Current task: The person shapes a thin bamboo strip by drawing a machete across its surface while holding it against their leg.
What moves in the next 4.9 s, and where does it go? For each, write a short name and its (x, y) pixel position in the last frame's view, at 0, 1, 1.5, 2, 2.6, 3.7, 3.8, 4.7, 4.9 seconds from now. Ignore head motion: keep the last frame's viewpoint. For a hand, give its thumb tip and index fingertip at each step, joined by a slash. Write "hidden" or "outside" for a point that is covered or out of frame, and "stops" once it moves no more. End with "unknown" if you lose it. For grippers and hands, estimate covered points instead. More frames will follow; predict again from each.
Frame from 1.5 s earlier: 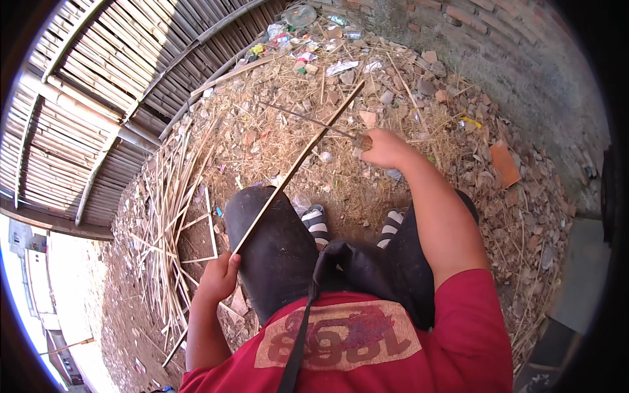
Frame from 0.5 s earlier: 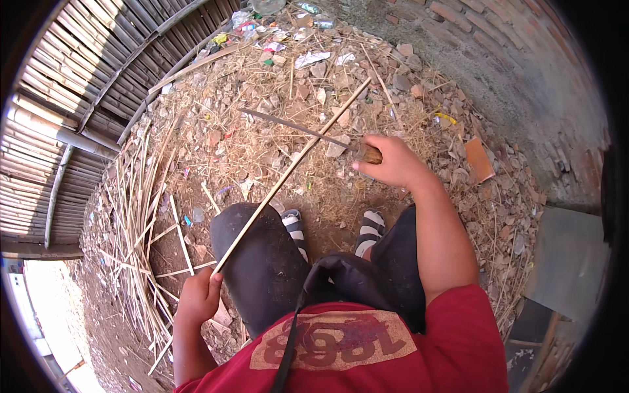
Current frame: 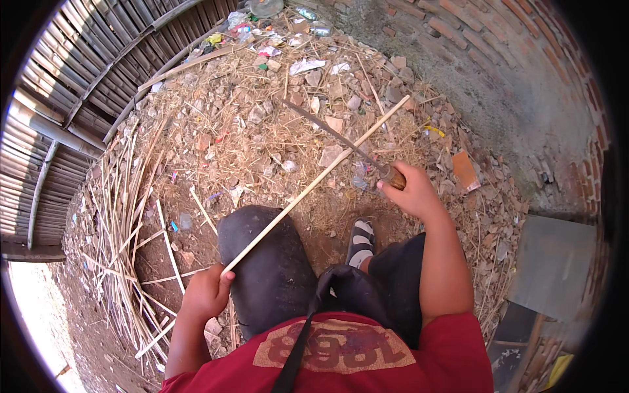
long thin bamboo strip: (275, 221) (252, 226) (250, 230) (250, 230) (258, 219) (248, 216) (249, 206) (258, 208) (254, 220)
machete with wooden handle: (346, 141) (335, 144) (335, 147) (344, 142) (340, 146) (323, 142) (314, 148) (310, 173) (313, 172)
left hand: (232, 272)/(221, 281) (231, 261)/(215, 268) (235, 262)/(218, 266) (239, 258)/(222, 260) (232, 259)/(216, 266) (228, 253)/(215, 263) (227, 252)/(215, 261) (235, 262)/(219, 269) (236, 274)/(216, 275)
right hand: (380, 185)/(387, 170) (373, 182)/(375, 169) (371, 186)/(374, 171) (374, 183)/(378, 170) (373, 186)/(373, 172) (360, 183)/(357, 171) (358, 190)/(354, 178) (363, 200)/(356, 188) (365, 198)/(359, 184)

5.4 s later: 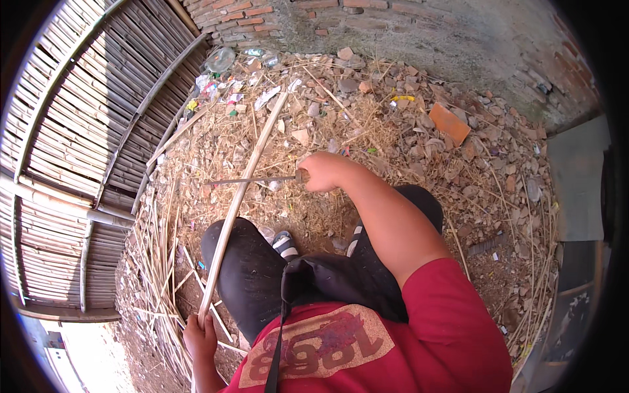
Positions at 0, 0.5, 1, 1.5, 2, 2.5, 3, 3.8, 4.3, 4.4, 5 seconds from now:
long thin bamboo strip: (226, 231) (237, 226) (238, 228) (238, 237) (239, 237) (243, 236) (242, 237) (233, 236) (239, 243) (239, 240) (243, 237)
machete with wooden handle: (260, 179) (264, 178) (261, 180) (263, 159) (249, 194) (252, 195) (269, 153) (246, 170) (247, 201) (265, 163) (256, 184)
left hand: (209, 316)/(203, 324) (218, 300)/(210, 307) (222, 300)/(217, 311) (220, 298)/(217, 311) (222, 299)/(217, 310) (225, 298)/(218, 309) (224, 297)/(218, 308) (220, 297)/(218, 308) (222, 298)/(218, 308) (223, 293)/(219, 304) (227, 298)/(218, 306)
right hand: (314, 185)/(308, 179) (316, 185)/(311, 175) (312, 188)/(303, 178) (310, 183)/(307, 172) (305, 200)/(300, 188) (305, 200)/(302, 189) (310, 181)/(309, 173) (297, 188)/(294, 182) (300, 196)/(301, 189) (309, 185)/(311, 179) (308, 190)/(305, 182)

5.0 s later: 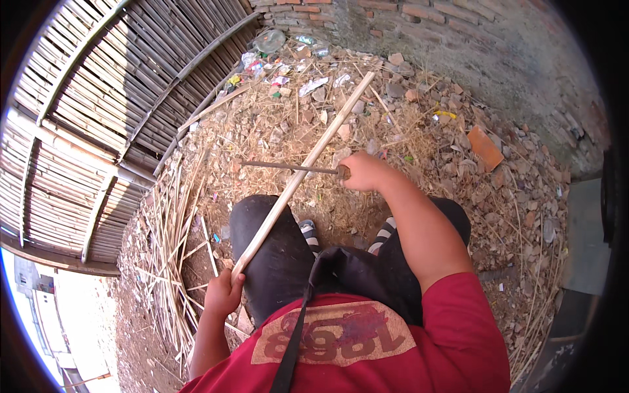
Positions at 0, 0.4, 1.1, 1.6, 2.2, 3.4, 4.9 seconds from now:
machete with wooden handle: (296, 168) (293, 174) (327, 138) (286, 175) (326, 134) (322, 147) (312, 151)
left hand: (243, 275)/(231, 282) (244, 271)/(233, 279) (245, 261)/(236, 270) (236, 259)/(234, 279) (235, 258)/(235, 279) (242, 264)/(236, 271) (246, 266)/(235, 272)
right hand: (346, 183)/(344, 175) (343, 187)/(342, 180) (359, 171)/(362, 166) (340, 185)/(340, 174) (355, 173)/(357, 167) (349, 182)/(360, 165) (354, 169)/(359, 160)

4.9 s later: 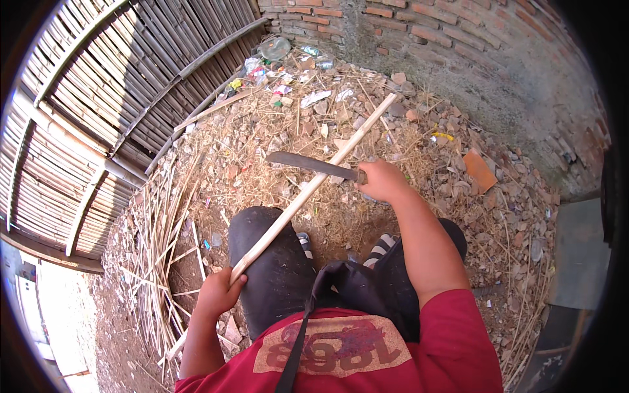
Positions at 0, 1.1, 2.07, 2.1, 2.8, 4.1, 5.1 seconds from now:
long thin bamboo strip: (279, 225) (268, 236) (275, 234) (275, 234) (275, 225) stops
machete with wooden handle: (318, 166) (320, 164) (328, 160) (318, 163) (304, 182) (302, 182) (287, 201)
right hand: (359, 188)/(364, 179) (358, 193)/(365, 182) (354, 194)/(359, 186) (351, 196)/(357, 186) (345, 202)/(350, 195) (344, 203)/(350, 193) (335, 214)/(339, 201)

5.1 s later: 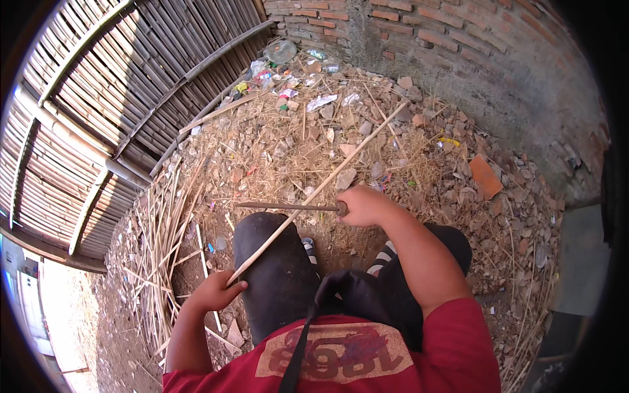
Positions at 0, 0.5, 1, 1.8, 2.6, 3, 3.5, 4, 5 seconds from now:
long thin bamboo strip: (279, 230) (277, 232) (272, 232) (272, 231) (277, 226) (279, 217) stops
machete with wooden handle: (293, 206) (309, 186) (282, 212) (322, 164) (299, 181) (299, 177) (328, 141) (341, 132) (321, 163)
left hand: (246, 283)/(236, 288) (241, 279)/(237, 280) (238, 282)/(234, 285) (238, 275)/(232, 278) (235, 280)/(227, 282) (236, 277)/(230, 280) (226, 280)/(216, 284) (228, 283)/(214, 276) (239, 269)/(230, 282)
right hand: (341, 221)/(345, 208) (350, 212)/(352, 205) (339, 220)/(336, 211) (356, 196)/(356, 192) (349, 201)/(349, 196) (351, 197)/(349, 191) (357, 184)/(362, 175) (362, 176)/(369, 167) (364, 191)/(366, 182)

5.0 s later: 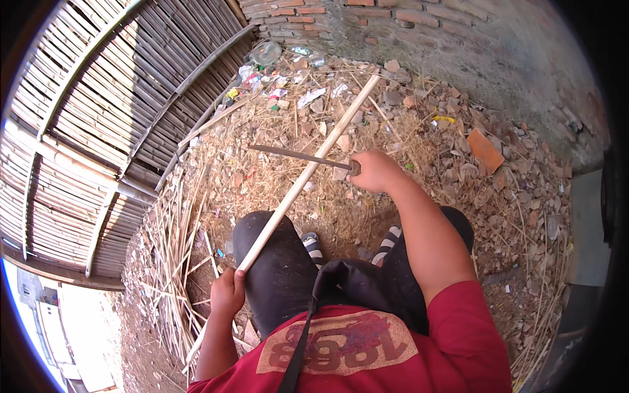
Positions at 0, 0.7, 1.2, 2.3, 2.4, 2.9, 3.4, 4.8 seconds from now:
long thin bamboo strip: (277, 216) (276, 219) (272, 220) (273, 220) (273, 220) (274, 227) stops
machete with wooden handle: (307, 157) (302, 165) (294, 172) (302, 165) (303, 165) (309, 162) (297, 163) (315, 148)
right hand: (353, 179)/(355, 170) (348, 183)/(352, 176) (346, 185)/(347, 179) (345, 184)/(352, 177) (344, 184)/(351, 176) (344, 185)/(351, 178) (339, 186)/(341, 179) (354, 175)/(356, 171)

